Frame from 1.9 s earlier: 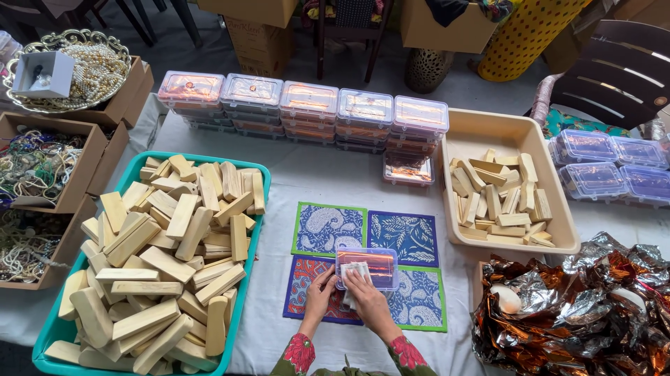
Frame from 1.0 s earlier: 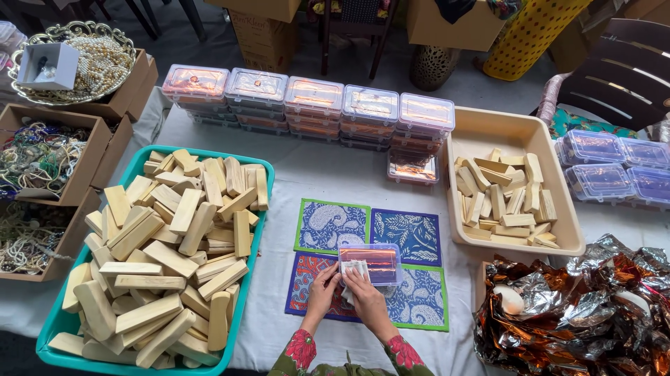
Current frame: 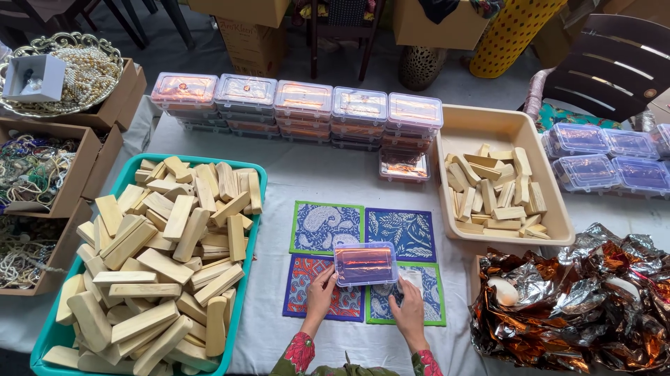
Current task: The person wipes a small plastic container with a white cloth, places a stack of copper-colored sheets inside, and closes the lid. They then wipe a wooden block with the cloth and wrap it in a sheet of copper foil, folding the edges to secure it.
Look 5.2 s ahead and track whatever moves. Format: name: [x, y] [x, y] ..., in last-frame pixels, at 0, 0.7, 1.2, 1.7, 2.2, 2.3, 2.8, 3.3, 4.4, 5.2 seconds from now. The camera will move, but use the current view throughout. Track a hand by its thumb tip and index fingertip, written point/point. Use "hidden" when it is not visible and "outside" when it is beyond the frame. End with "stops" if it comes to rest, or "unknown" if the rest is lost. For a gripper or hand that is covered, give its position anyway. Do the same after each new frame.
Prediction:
clear plastic container with copper sheets: [365, 263] [377, 254] [379, 239] [422, 139] [424, 106] [423, 104] [419, 101] stops
clear plastic container with copper sheets: [404, 166] [404, 166] [404, 166] [404, 166] [404, 166] [404, 166] [404, 166] [404, 166] [404, 167] [347, 157]
white cloth: [411, 282] [409, 297] stops
left hand: [336, 274]/[334, 264] [347, 271]/[343, 260] [355, 258]/[345, 245] [359, 273]/[354, 257] [360, 272]/[355, 258] [360, 273]/[355, 260] [359, 274]/[354, 261] [359, 273]/[355, 258] stops
right hand: [391, 296]/[400, 275] [394, 280]/[410, 270] [390, 260]/[390, 257] [433, 161]/[434, 162] [432, 119]/[434, 124] [430, 118]/[433, 122] [428, 114]/[431, 115] [422, 154]/[426, 156] [412, 173]/[410, 177] [362, 172]/[360, 174]

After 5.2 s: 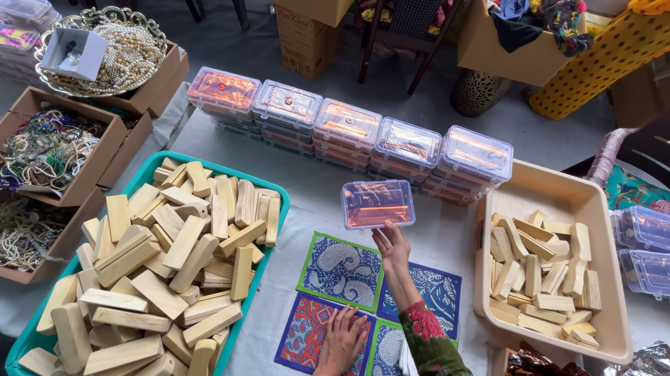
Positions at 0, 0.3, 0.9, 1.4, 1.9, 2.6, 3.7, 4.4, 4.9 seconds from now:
clear plastic container with copper sheets: [378, 204] [398, 154] [413, 135] stops
white cloth: [408, 360] [408, 360] [408, 360] [408, 360] [408, 360] [407, 349] [363, 351] [370, 341] [369, 333]
left hand: [365, 334]/[363, 316] [365, 334]/[362, 317] [364, 334]/[362, 317] [363, 334]/[361, 316] [363, 333]/[362, 317] [363, 339]/[361, 320] [359, 346]/[361, 329] [364, 358]/[366, 341] [341, 337]/[333, 313]
right hand: [391, 224]/[389, 223] [405, 176]/[401, 178] [400, 172]/[420, 165] [391, 176]/[405, 151] [381, 203]/[389, 181] [393, 364]/[420, 345] [379, 367]/[388, 343] [390, 354]/[381, 338] [407, 351]/[412, 337]

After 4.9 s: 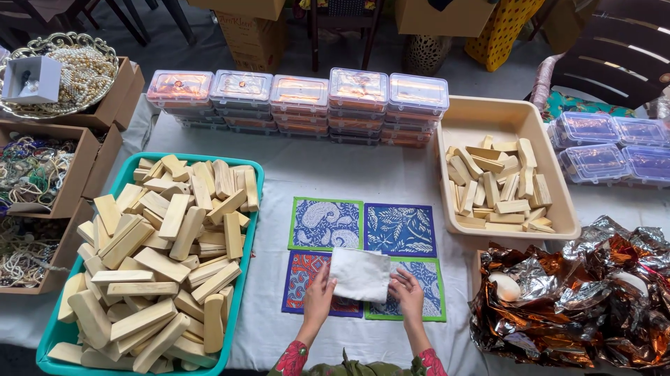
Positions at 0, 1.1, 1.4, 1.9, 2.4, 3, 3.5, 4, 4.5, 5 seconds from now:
white cloth: [360, 275] [353, 275] [353, 275] [353, 275] [353, 275] [353, 275] [287, 283] [378, 285] [421, 274] [363, 285]
pale wooden block: [470, 221] [470, 221] [470, 221] [470, 221] [451, 223] [423, 225] [344, 286] [337, 282] [342, 275] hidden
pale wooden block: [468, 196] [475, 189] [488, 199] [470, 196] [464, 195] [458, 209] [365, 256] stops
left hand: [334, 279]/[324, 263] [372, 302]/[369, 275] [373, 302]/[370, 275] [373, 301]/[370, 274] [372, 300]/[371, 274] [362, 293]/[358, 286] [270, 281]/[269, 285] [388, 320]/[382, 313] [339, 288]/[333, 275] [359, 302]/[362, 294]
right hand: [395, 279]/[398, 268] [472, 196]/[473, 191] [486, 214]/[484, 210] [465, 216]/[470, 211] [452, 213]/[458, 212] [447, 232]/[447, 233] [366, 286]/[369, 270] [405, 281]/[386, 272] [456, 277]/[434, 257] [377, 268]/[385, 253]

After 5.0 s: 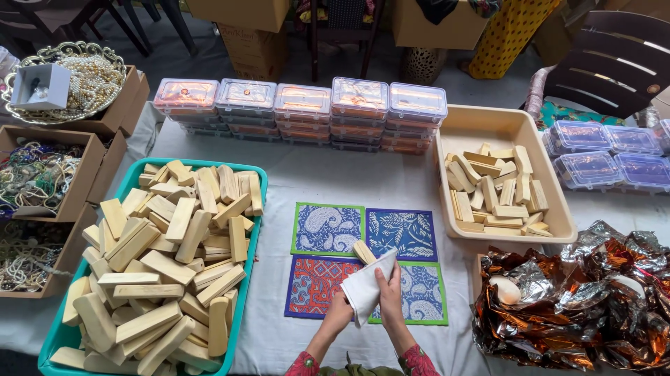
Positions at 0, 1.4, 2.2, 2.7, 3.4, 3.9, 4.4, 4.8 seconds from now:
white cloth: [367, 285] [386, 291] [356, 301] [384, 290] [376, 294] [375, 294] [369, 289] [385, 284]
pale wooden block: hidden [371, 289] [354, 269] [378, 307] [375, 307] [371, 282] [358, 276] [373, 294]
left hand: [363, 302]/[366, 294] [362, 288]/[368, 280] [357, 296]/[331, 266] [370, 311]/[373, 304] [375, 325]/[370, 303] [375, 322]/[363, 284] [366, 296]/[342, 258] [363, 303]/[361, 288]
right hand: [381, 268]/[389, 254] [395, 270]/[386, 273] [366, 281]/[358, 274] [392, 275]/[382, 275] [382, 277]/[374, 274] [386, 278]/[372, 275] [372, 280]/[362, 282] [399, 275]/[382, 275]

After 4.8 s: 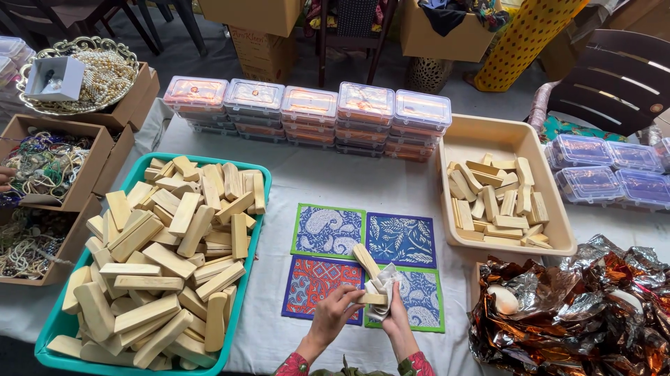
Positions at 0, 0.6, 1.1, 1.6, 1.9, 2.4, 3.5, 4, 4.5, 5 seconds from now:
white cloth: [384, 289] [378, 275] [368, 294] [387, 280] [369, 291] [374, 290] [375, 282] [388, 275] [371, 284] [396, 275]
pale wooden block: [372, 299] [380, 291] [356, 274] [383, 300] [365, 276] [359, 272] [354, 285] stops
pale wooden block: [367, 262] [367, 262] [367, 262] [367, 262] [367, 262] [367, 262] [359, 267] [388, 293] [369, 269] [380, 288]
left hand: [362, 306]/[361, 292] [379, 322]/[366, 283] [365, 290]/[332, 249] [382, 322]/[374, 290] [364, 299]/[345, 269] [353, 279]/[347, 265] [354, 270]/[349, 252] [386, 316]/[387, 304] [367, 295]/[356, 263] [371, 289]/[375, 278]
right hand: [399, 281]/[381, 280] [394, 276]/[372, 273] [370, 285]/[361, 283] [392, 284]/[377, 277] [379, 282]/[363, 276] [374, 282]/[366, 279] [378, 279]/[371, 273] [400, 277]/[384, 272] [379, 277]/[363, 273] [402, 274]/[391, 273]

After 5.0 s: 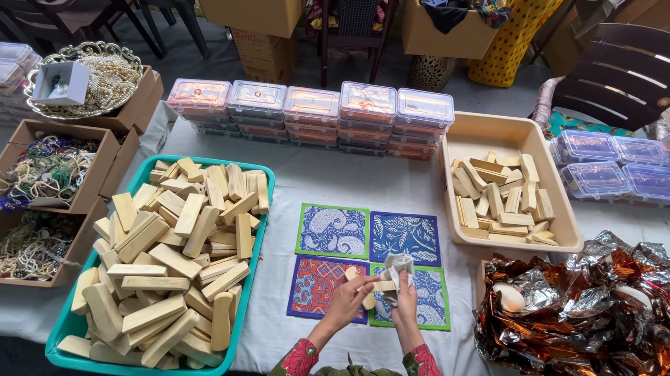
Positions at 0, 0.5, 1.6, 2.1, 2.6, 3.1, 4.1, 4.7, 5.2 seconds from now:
white cloth: [398, 274] [363, 279] [390, 272] [368, 285] [386, 282] [372, 283] [356, 279] [384, 283] [395, 277]
pale wooden block: [360, 287] [360, 287] [360, 287] [360, 287] [360, 287] [360, 287] [343, 297] [354, 306] [354, 306]
pale wooden block: [382, 286] [359, 263] [380, 296] [361, 276] [373, 293] [364, 281] hidden [373, 285] [379, 291]
left hand: [373, 287]/[377, 276] [368, 296]/[351, 259] [371, 308]/[371, 298] [367, 300]/[349, 266] [357, 286]/[359, 272] [373, 305]/[352, 263] [330, 276]/[329, 272] [370, 290]/[371, 270] [376, 298]/[371, 286]
right hand: [404, 272]/[393, 271] [369, 278]/[362, 274] [393, 276]/[380, 274] [374, 285]/[362, 282] [389, 281]/[380, 283] [378, 284]/[365, 281] [362, 299]/[362, 272] [387, 280]/[383, 287] [404, 278]/[391, 272]

